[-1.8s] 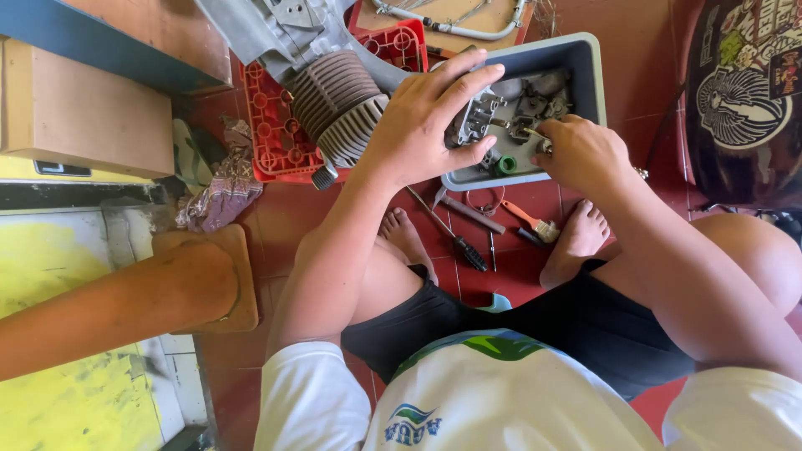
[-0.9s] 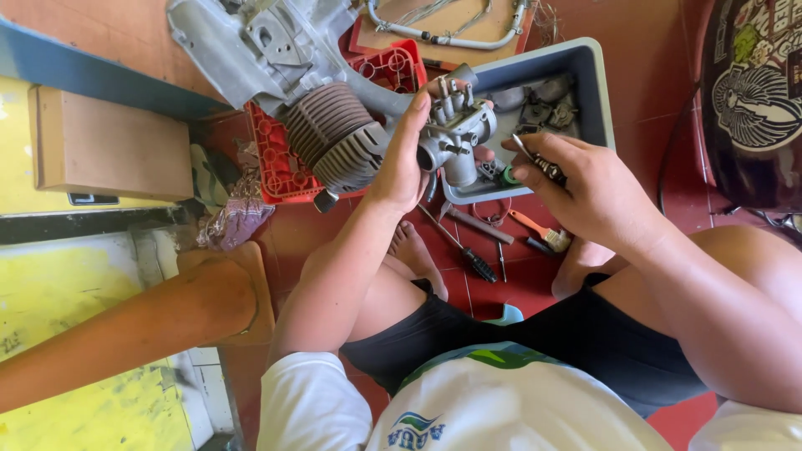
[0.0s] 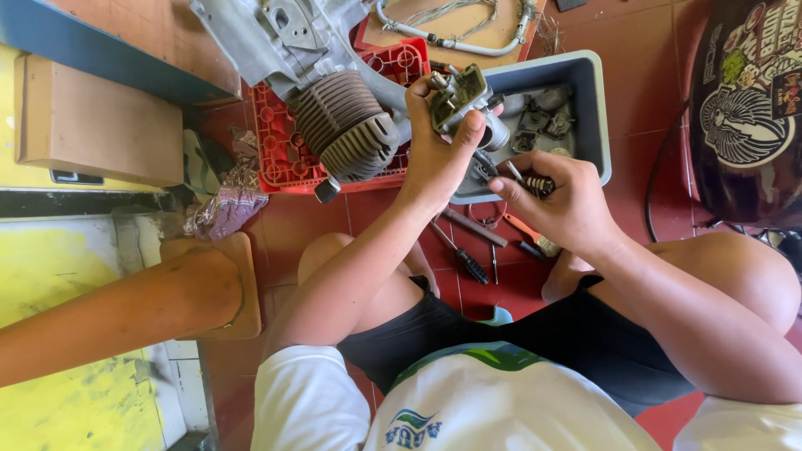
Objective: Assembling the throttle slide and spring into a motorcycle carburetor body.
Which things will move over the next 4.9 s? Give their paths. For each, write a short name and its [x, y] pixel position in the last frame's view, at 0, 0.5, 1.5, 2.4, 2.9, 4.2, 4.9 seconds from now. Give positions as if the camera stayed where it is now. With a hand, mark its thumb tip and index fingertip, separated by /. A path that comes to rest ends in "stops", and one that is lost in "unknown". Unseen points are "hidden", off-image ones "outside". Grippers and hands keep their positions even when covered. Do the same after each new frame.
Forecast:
grey metal carburetor body: [466, 110] [480, 119] [461, 134] [503, 134] [494, 131] [511, 120] [517, 133]
metal slide assembly with coil spring and needle: [536, 184] [542, 186] [545, 169] [565, 172] [557, 167] [566, 160] [555, 163]
left hand: [475, 119]/[449, 83] [472, 130]/[468, 84] [400, 84]/[481, 85] [512, 158]/[499, 94] [507, 125]/[498, 96] [519, 163]/[511, 70] [523, 172]/[527, 92]
right hand: [493, 186]/[505, 176] [506, 176]/[521, 195] [538, 181]/[532, 157] [524, 173]/[533, 175] [522, 166]/[532, 158] [525, 156]/[543, 186] [514, 170]/[527, 171]

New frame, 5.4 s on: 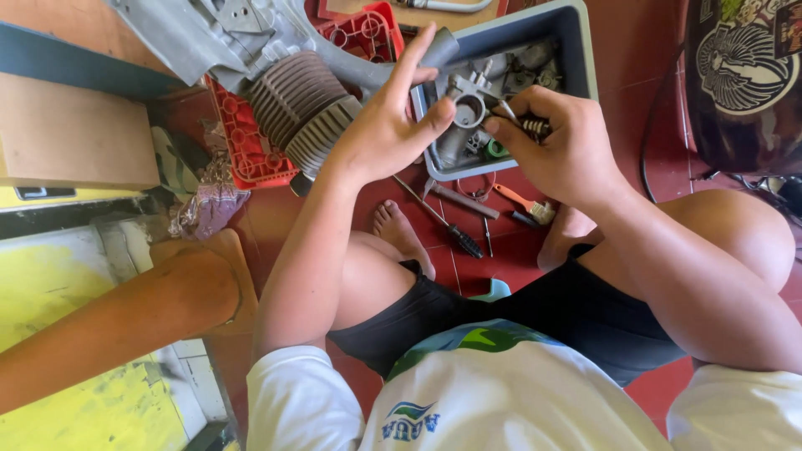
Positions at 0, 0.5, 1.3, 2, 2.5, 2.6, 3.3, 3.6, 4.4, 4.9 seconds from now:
grey metal carburetor body: [464, 113] [480, 117] [458, 111] [473, 102] [482, 97] [478, 97] [457, 102] [478, 125] [486, 131] [484, 137]
metal slide assembly with coil spring and needle: [534, 128] [564, 118] [536, 121] [559, 110] [567, 105] [562, 106] [566, 125] [575, 133] [581, 143] [560, 142]
left hand: [449, 108]/[428, 26] [501, 173]/[491, 77] [478, 134]/[479, 97] [496, 148]/[478, 65] [502, 142]/[489, 57] [496, 143]/[482, 58] [488, 158]/[457, 58] [502, 179]/[484, 83] [504, 197]/[491, 94] [502, 176]/[495, 109]
right hand: [489, 124]/[512, 130] [516, 117]/[531, 118] [501, 111]/[509, 107] [511, 100]/[531, 107] [516, 89]/[529, 102] [513, 96]/[524, 103] [535, 113]/[529, 117] [527, 123]/[534, 138] [535, 134]/[524, 131] [524, 129]/[528, 149]

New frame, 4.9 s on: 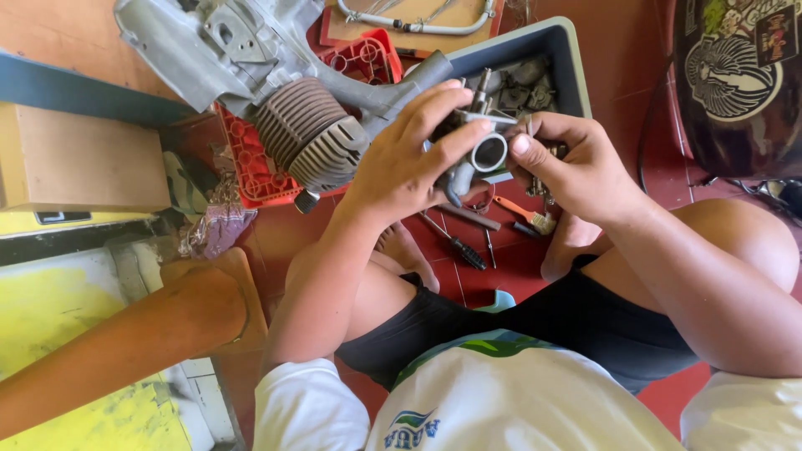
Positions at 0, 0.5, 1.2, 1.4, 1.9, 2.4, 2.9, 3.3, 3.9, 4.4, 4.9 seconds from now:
grey metal carburetor body: [476, 150] [468, 135] [453, 110] [456, 121] [474, 127] [488, 148] [485, 142] [476, 128] [508, 151] [533, 125] [519, 143]
metal slide assembly with coil spring and needle: [549, 153] [533, 143] [518, 114] [523, 127] [553, 131] [553, 149] [547, 144] [547, 136] [555, 164] [579, 149] [571, 159]
left hand: [495, 186]/[485, 124] [477, 184]/[478, 104] [470, 145]/[460, 79] [468, 160]/[468, 100] [494, 167]/[478, 93] [503, 166]/[505, 121] [488, 166]/[499, 111] [502, 182]/[475, 82] [509, 199]/[513, 137] [500, 196]/[490, 138] [467, 148]/[452, 162]
right hand: [514, 141]/[519, 160] [496, 136]/[523, 145] [490, 101]/[510, 113] [491, 121]/[507, 123] [506, 121]/[511, 119] [514, 136]/[521, 156] [514, 132]/[524, 156] [504, 122]/[516, 129] [513, 195]/[517, 82] [519, 171]/[582, 72] [512, 171]/[577, 115]

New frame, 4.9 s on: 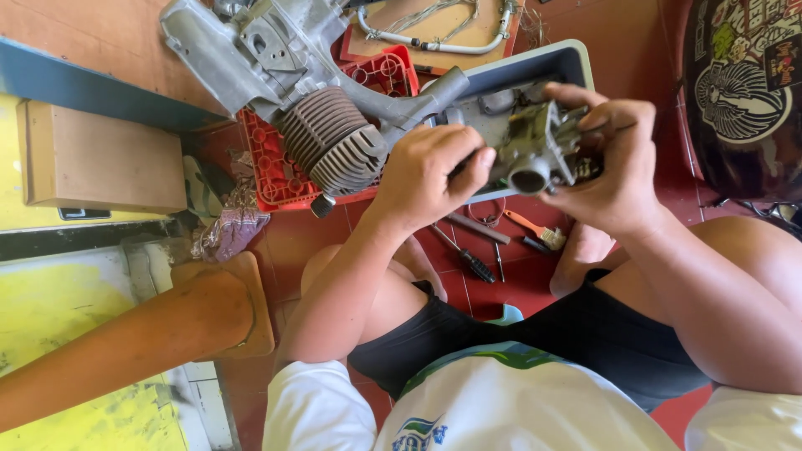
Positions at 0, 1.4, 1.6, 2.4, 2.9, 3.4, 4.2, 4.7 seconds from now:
grey metal carburetor body: [536, 150] [560, 154] [558, 154] [554, 178] [548, 157] [547, 144] [536, 131] [502, 150]
metal slide assembly with coil spring and needle: [586, 167] [611, 170] [612, 170] [612, 184] [605, 167] [602, 169] [572, 184] [554, 206]
left hand: [487, 153]/[471, 168] [519, 172]/[486, 160] [517, 175]/[487, 157] [519, 202]/[488, 189] [516, 177]/[476, 167] [508, 157]/[505, 129] [497, 142]/[506, 103] [505, 150]/[499, 118]
right hand: [528, 177]/[593, 125] [556, 198]/[615, 133] [556, 200]/[616, 137] [557, 211]/[599, 152] [541, 195]/[590, 134] [536, 172]/[597, 127] [530, 148]/[579, 122] [524, 195]/[538, 128]

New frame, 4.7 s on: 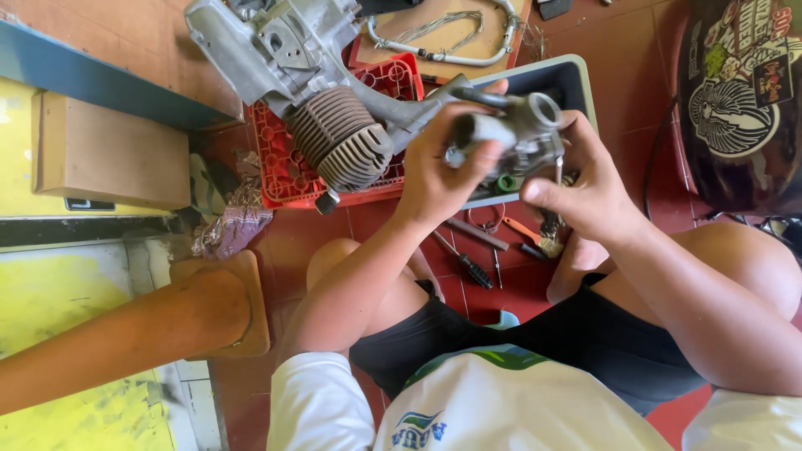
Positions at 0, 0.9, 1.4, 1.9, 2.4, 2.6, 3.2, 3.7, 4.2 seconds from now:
grey metal carburetor body: [508, 140] [455, 100] [491, 131] [490, 109] [444, 120] [415, 115] [363, 93] [378, 82] [442, 99]
metal slide assembly with coil spring and needle: [555, 200] [561, 156] [575, 166] [576, 138] [555, 150] [557, 149] [544, 144] [537, 162] [530, 163]
left hand: [510, 139]/[505, 111] [399, 77]/[425, 40] [508, 134]/[489, 104] [492, 124]/[482, 56] [398, 123]/[428, 63] [360, 113]/[409, 61] [277, 82]/[367, 44] [293, 75]/[377, 40] [372, 79]/[413, 49]
right hand: [527, 188]/[541, 126] [531, 146]/[549, 123] [521, 152]/[534, 141] [528, 116]/[539, 113] [540, 107]/[541, 105] [538, 102]/[547, 92] [520, 133]/[536, 121] [499, 158]/[510, 142] [493, 161]/[499, 153]

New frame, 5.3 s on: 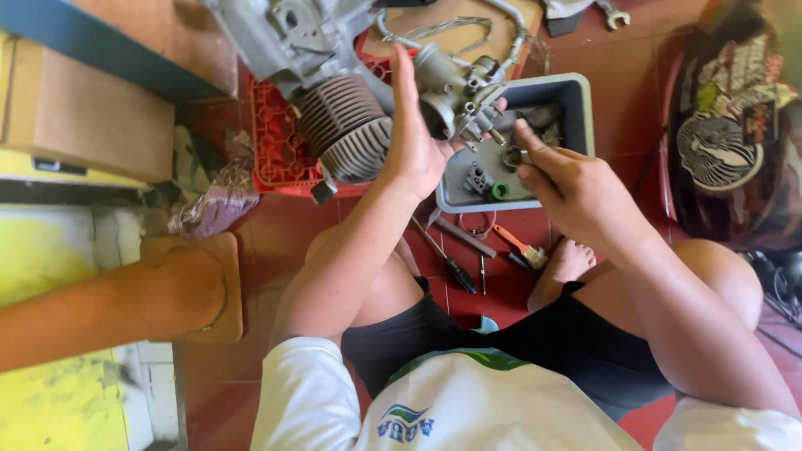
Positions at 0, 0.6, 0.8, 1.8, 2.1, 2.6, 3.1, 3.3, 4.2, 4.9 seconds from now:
grey metal carburetor body: [459, 96] [437, 85] [441, 84] [464, 99] [466, 100] [467, 104] [448, 96] [448, 98] stops
metal slide assembly with coil spring and needle: [526, 158] [534, 169] [521, 183] [544, 161] [540, 161] [519, 180] [528, 187] stops
left hand: [392, 52]/[475, 64] [371, 43]/[467, 57] [376, 41]/[465, 57] [404, 63]/[411, 47] [406, 64]/[409, 48] [411, 65]/[408, 50] [380, 54]/[449, 62] [380, 60]/[449, 60] [377, 66]/[448, 66] [362, 68]/[457, 72]
right hand: [524, 174]/[518, 122] [517, 189]/[516, 146] [504, 204]/[504, 138] [557, 139]/[532, 116] [551, 136]/[516, 139] [531, 166]/[501, 163] [511, 202]/[521, 176] [504, 211]/[522, 182] [511, 203]/[514, 177] [513, 205]/[522, 175]

